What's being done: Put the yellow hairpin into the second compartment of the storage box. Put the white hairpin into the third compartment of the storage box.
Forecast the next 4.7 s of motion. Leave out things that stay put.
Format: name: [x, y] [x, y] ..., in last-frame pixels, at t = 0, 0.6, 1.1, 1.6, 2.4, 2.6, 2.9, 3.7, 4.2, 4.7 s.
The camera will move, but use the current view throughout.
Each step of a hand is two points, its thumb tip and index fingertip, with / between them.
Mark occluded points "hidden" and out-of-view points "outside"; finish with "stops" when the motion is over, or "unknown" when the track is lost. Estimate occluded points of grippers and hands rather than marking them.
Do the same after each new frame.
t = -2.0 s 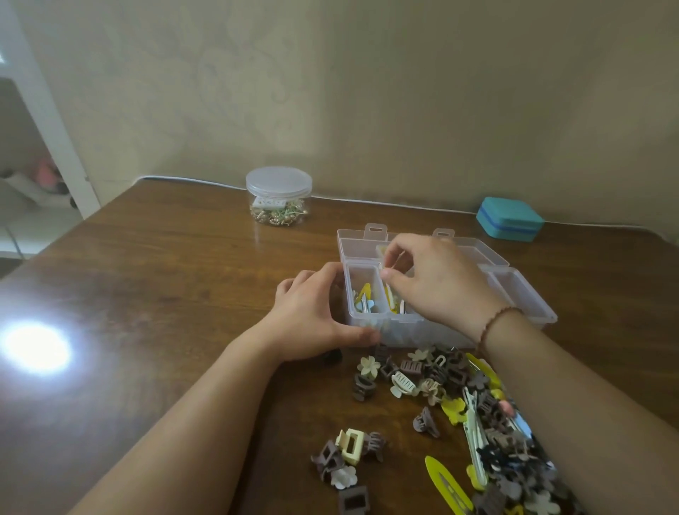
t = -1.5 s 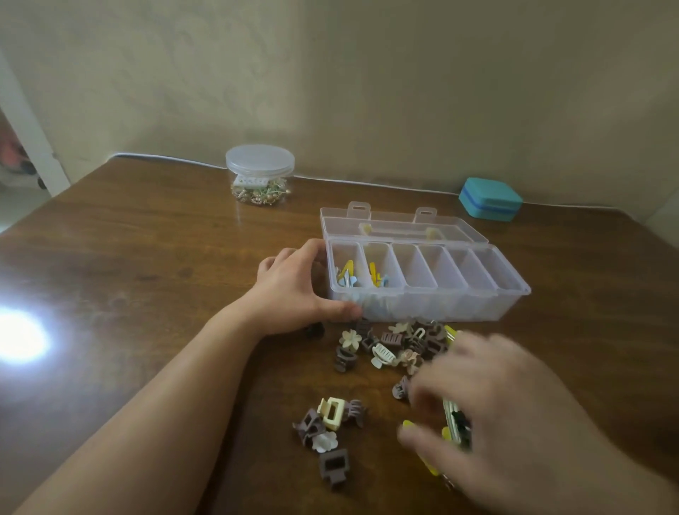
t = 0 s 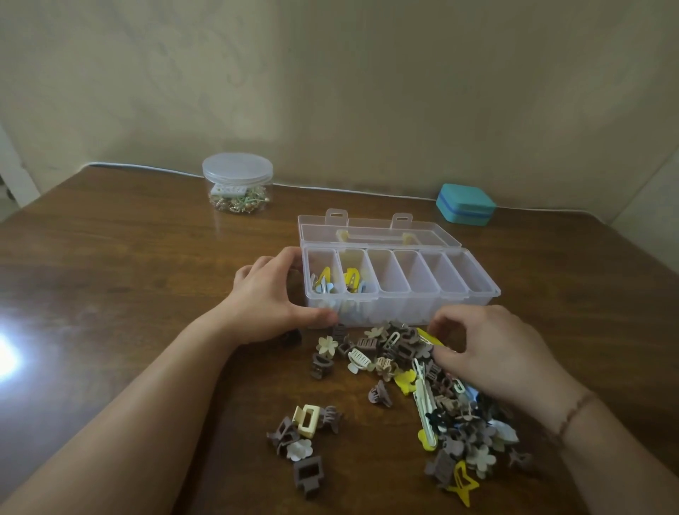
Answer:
yellow alligator hair clip: [429, 338] [408, 264] hidden hidden hidden hidden hidden hidden hidden hidden
thin yellow hairpin: hidden hidden hidden hidden [477, 348] [477, 348] [477, 348] [470, 357] [406, 268] hidden
right hand: [431, 343]/[427, 331] [408, 264]/[407, 257] [466, 316]/[469, 315] [463, 361]/[432, 340] [449, 266]/[450, 265] [455, 338]/[450, 327] [452, 335]/[438, 320] [445, 339]/[435, 330] [406, 258]/[409, 252] [474, 369]/[465, 355]

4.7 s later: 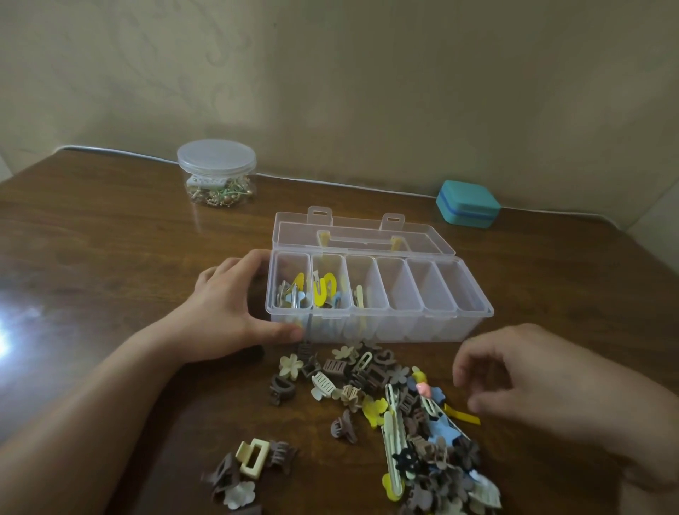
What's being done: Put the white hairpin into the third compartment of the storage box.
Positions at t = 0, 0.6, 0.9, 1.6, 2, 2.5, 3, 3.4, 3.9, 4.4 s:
thin yellow hairpin: [462, 415] [394, 293] [358, 304] [358, 304] [358, 304] hidden hidden hidden hidden hidden
white hairpin with pink and yellow beads: [424, 390] [424, 390] [424, 390] [439, 397] [378, 279] [358, 298] hidden hidden hidden hidden
blue flower hairpin: [436, 394] [436, 394] [436, 394] [436, 394] [436, 394] [427, 383] [364, 275] [355, 296] stops
white alligator hairpin: [467, 432] [467, 432] [467, 432] [467, 432] [467, 432] [467, 432] [467, 432] [467, 432] [395, 280] hidden
right hand: [455, 404]/[445, 387] [382, 266]/[385, 267] [402, 310]/[404, 305] [445, 399]/[435, 391] [377, 278]/[371, 263] [413, 383]/[412, 372] [362, 272]/[363, 251] [429, 399]/[422, 382] [394, 285]/[390, 273] [368, 398]/[392, 397]

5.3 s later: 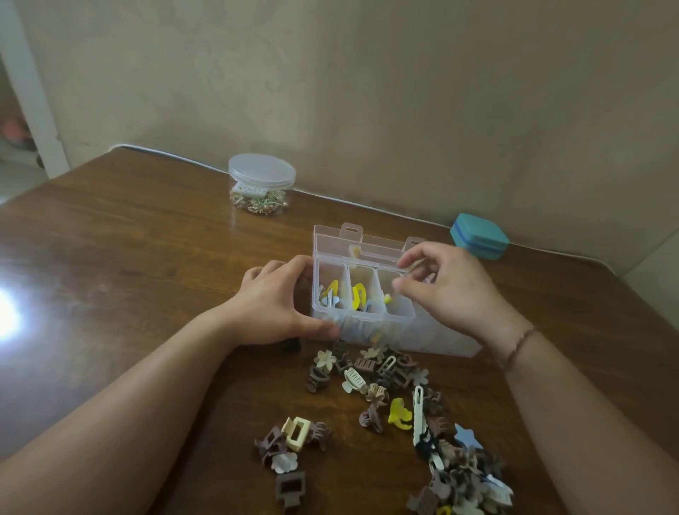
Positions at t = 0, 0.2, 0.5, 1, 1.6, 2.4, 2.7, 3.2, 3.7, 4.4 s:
yellow flower hair clip: [400, 414] [400, 414] [398, 415] [392, 302] hidden hidden hidden hidden hidden hidden
long white hairpin: [418, 412] [418, 412] [418, 412] [418, 412] [414, 396] [326, 296] stops
long white hairpin: [436, 462] [436, 462] [436, 462] [436, 462] [436, 462] [436, 462] [435, 450] [416, 394] [394, 308] [394, 308]
right hand: [390, 279]/[396, 268] [391, 360]/[401, 358] [379, 426]/[386, 387] [394, 294]/[389, 285] [395, 393]/[403, 377] [392, 342]/[402, 337] [408, 444]/[422, 421] [418, 393]/[410, 380] [408, 291]/[409, 284] outside

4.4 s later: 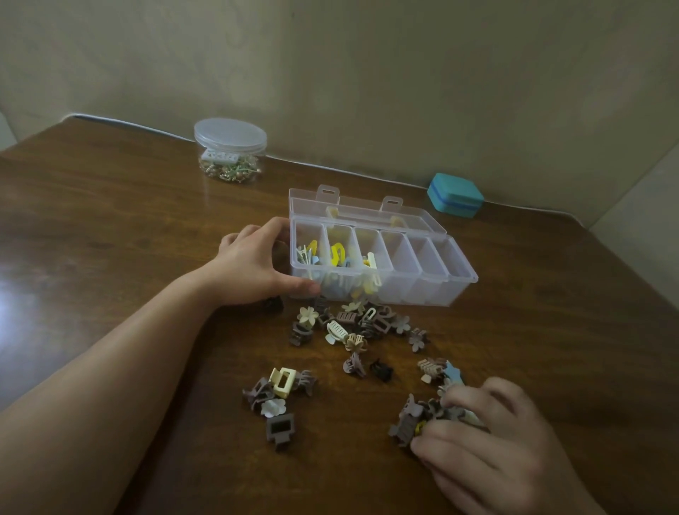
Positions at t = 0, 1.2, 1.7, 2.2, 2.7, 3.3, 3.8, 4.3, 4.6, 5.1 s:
yellow star hairpin: [420, 428] [366, 253] [366, 253] hidden hidden hidden hidden hidden hidden hidden
blue star hairpin: [452, 373] [452, 373] [442, 366] [363, 247] stops
cream claw clip: [469, 422] [469, 422] [469, 422] [469, 422] [469, 422] [506, 380] [500, 373] [503, 375] [504, 377] [507, 380]
blue snap hairpin: hidden hidden hidden hidden hidden [471, 400] [466, 395] [356, 241] [286, 249] [286, 249]
left hand: [321, 285]/[305, 225] [320, 287]/[304, 225] [322, 287]/[306, 224] [321, 286]/[305, 224] [325, 287]/[305, 225] [324, 287]/[306, 224] [328, 290]/[306, 224] [322, 285]/[306, 224] [320, 285]/[305, 225] [293, 293]/[280, 223]
right hand: [424, 451]/[410, 443] [465, 394]/[448, 382] [420, 367]/[412, 350] [384, 230]/[381, 223] [471, 437]/[460, 409] [508, 386]/[516, 368] [468, 432]/[464, 400] [355, 238]/[359, 232] [333, 239]/[337, 246] [483, 389]/[472, 367]

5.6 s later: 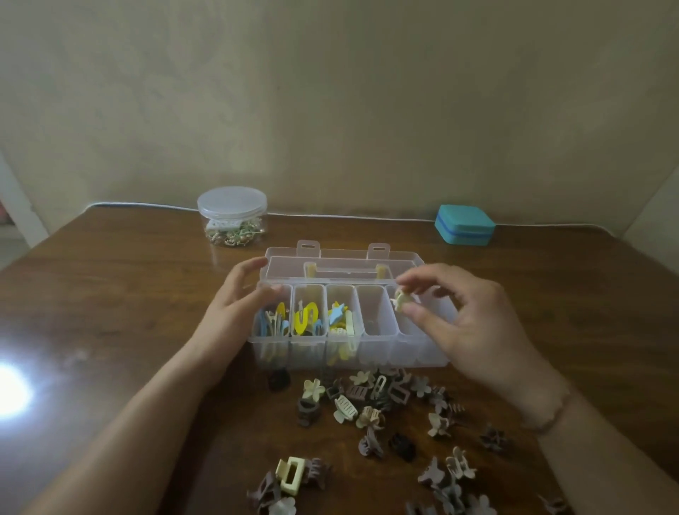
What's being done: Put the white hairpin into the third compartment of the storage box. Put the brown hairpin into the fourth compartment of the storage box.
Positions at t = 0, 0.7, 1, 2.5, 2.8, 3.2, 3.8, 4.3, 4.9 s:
cream hairpin with loop end: [379, 387] [379, 387] [379, 387] [379, 387] [376, 418] [380, 408] [341, 336] stops
small brown claw clip: [399, 394] [399, 394] [401, 392] [380, 339] [380, 339] hidden hidden hidden hidden
left hand: [287, 289]/[278, 258] [267, 293]/[282, 278] [267, 295]/[282, 278] [274, 300]/[289, 284] [273, 299]/[289, 284] [275, 297]/[288, 285] [272, 287]/[290, 285] [274, 291]/[290, 285] [269, 293]/[288, 287]
right hand: [403, 308]/[394, 283] [391, 420]/[369, 379] [390, 398]/[373, 377] [392, 381]/[379, 371] [397, 410]/[369, 391] [403, 412]/[381, 398] [401, 332]/[397, 326] [384, 395]/[366, 367] [436, 273]/[432, 274]

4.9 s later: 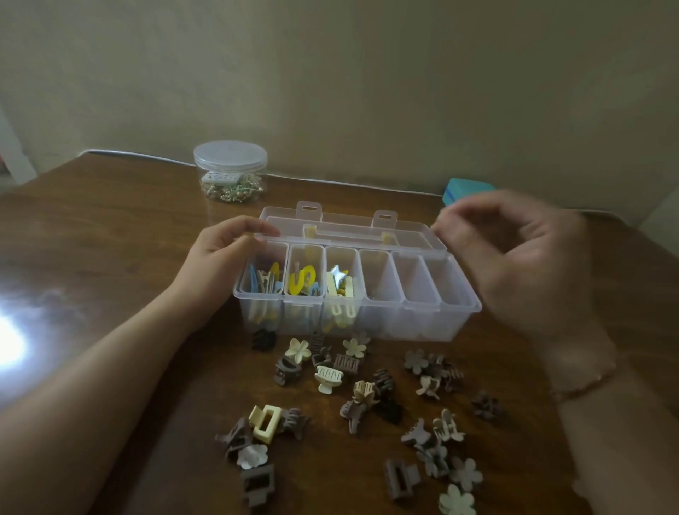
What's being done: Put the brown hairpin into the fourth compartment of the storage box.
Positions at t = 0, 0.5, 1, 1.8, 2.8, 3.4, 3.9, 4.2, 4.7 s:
small brown claw clip: hidden [595, 495] [371, 289] hidden hidden hidden hidden hidden hidden
dark brown claw clip: [383, 380] [383, 380] [383, 380] [383, 380] [383, 380] [383, 380] [383, 380] [389, 385] [374, 291]
right hand: [440, 216]/[435, 218] outside/[560, 459] [395, 262]/[389, 253] [433, 378]/[406, 332] [388, 392]/[378, 366] [361, 299]/[361, 273] [385, 394]/[368, 373] [383, 412]/[369, 383] [393, 276]/[389, 262]

